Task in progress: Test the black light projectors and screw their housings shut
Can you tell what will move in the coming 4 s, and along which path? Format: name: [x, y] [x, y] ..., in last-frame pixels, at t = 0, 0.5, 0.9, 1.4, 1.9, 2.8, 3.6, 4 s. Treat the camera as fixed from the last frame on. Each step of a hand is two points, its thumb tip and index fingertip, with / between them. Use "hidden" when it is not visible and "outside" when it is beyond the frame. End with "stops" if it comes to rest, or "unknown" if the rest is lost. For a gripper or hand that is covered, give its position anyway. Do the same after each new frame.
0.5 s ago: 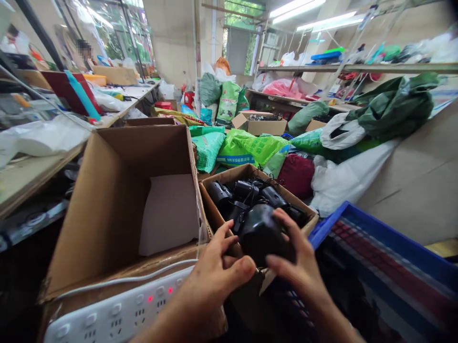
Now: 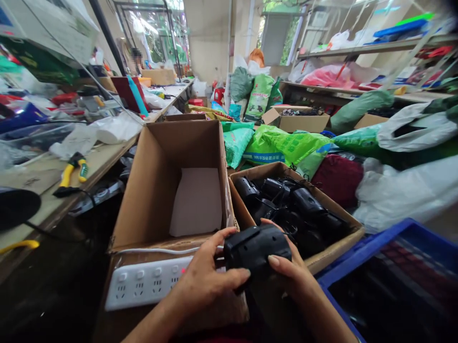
black light projector: [258, 252] [246, 239] [216, 232] [204, 222] [180, 224] [172, 225] [174, 234] [182, 225]
left hand: [244, 276]/[238, 232] [226, 256]/[223, 235] [204, 245]/[200, 236] [172, 245]/[161, 234] [145, 257]/[137, 246] [150, 234]/[148, 224] [151, 240]/[152, 230] [164, 242]/[159, 235]
right hand: [273, 257]/[264, 221] [237, 246]/[265, 217] [270, 280]/[276, 272] [264, 232]/[264, 226] [211, 269]/[210, 267] [212, 280]/[205, 281] [209, 277]/[200, 278] [216, 259]/[216, 258]

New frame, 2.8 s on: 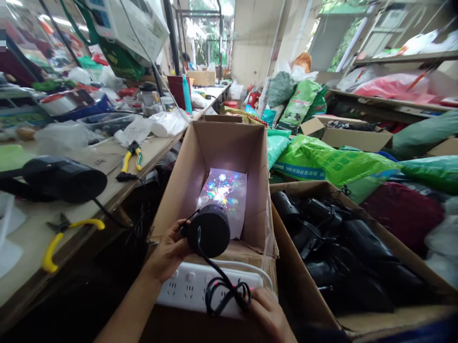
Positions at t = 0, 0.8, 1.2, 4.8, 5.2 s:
black light projector: [209, 230] [211, 240] [221, 234] hidden hidden
black light projector: [368, 244] [368, 244] [368, 244] outside [346, 281]
left hand: [194, 238]/[189, 224] [195, 245]/[192, 232] [207, 250]/[201, 240] unknown
right hand: [246, 306]/[237, 304] [243, 301]/[234, 299] [258, 285]/[255, 282] outside [407, 319]/[357, 245]

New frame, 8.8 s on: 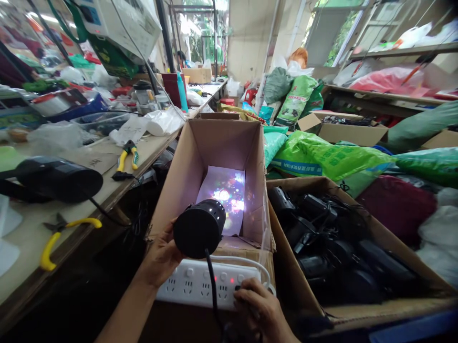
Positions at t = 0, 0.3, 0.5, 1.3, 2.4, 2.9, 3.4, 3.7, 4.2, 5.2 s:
black light projector: [200, 229] [201, 228] [202, 230] [253, 257] outside hidden hidden hidden hidden hidden
black light projector: hidden hidden hidden hidden hidden hidden hidden [338, 242] [330, 331] [252, 245]
left hand: [182, 239]/[182, 221] [183, 240]/[181, 224] [183, 242]/[181, 228] [228, 285]/[238, 261] outside/[293, 287] [246, 287]/[242, 252] [231, 276]/[227, 250] [257, 279]/[249, 255] [276, 265]/[323, 305] [231, 258]/[218, 246]
right hand: [240, 302]/[232, 299] [241, 298]/[233, 299] [239, 297]/[234, 298] [261, 283]/[272, 243] outside unknown

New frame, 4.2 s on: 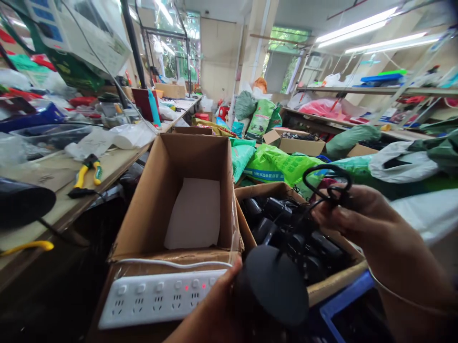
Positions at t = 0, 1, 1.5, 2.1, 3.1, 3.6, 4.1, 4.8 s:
black light projector: [268, 293] [219, 245] [196, 223] [182, 234] [179, 242] [178, 243] [181, 245] [215, 256]
left hand: [237, 256]/[272, 282] [197, 257]/[186, 249] [170, 250]/[159, 239] [159, 252]/[151, 242] [157, 248]/[155, 237] [158, 249]/[156, 238] [161, 251]/[155, 239] [193, 292]/[207, 273]
right hand: [338, 212]/[326, 202] [259, 277]/[255, 254] [235, 284]/[237, 286] [210, 297]/[211, 308] [214, 301]/[210, 305] [214, 301]/[210, 304] [212, 299]/[207, 301] [220, 284]/[227, 246]

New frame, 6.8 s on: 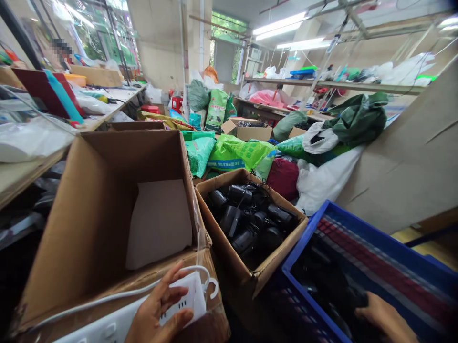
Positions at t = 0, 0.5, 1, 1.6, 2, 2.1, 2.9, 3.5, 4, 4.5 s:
black light projector: [240, 194] [240, 194] [249, 194] [213, 264] [205, 259] [200, 264] [143, 256] [115, 261] [124, 271] [114, 279]

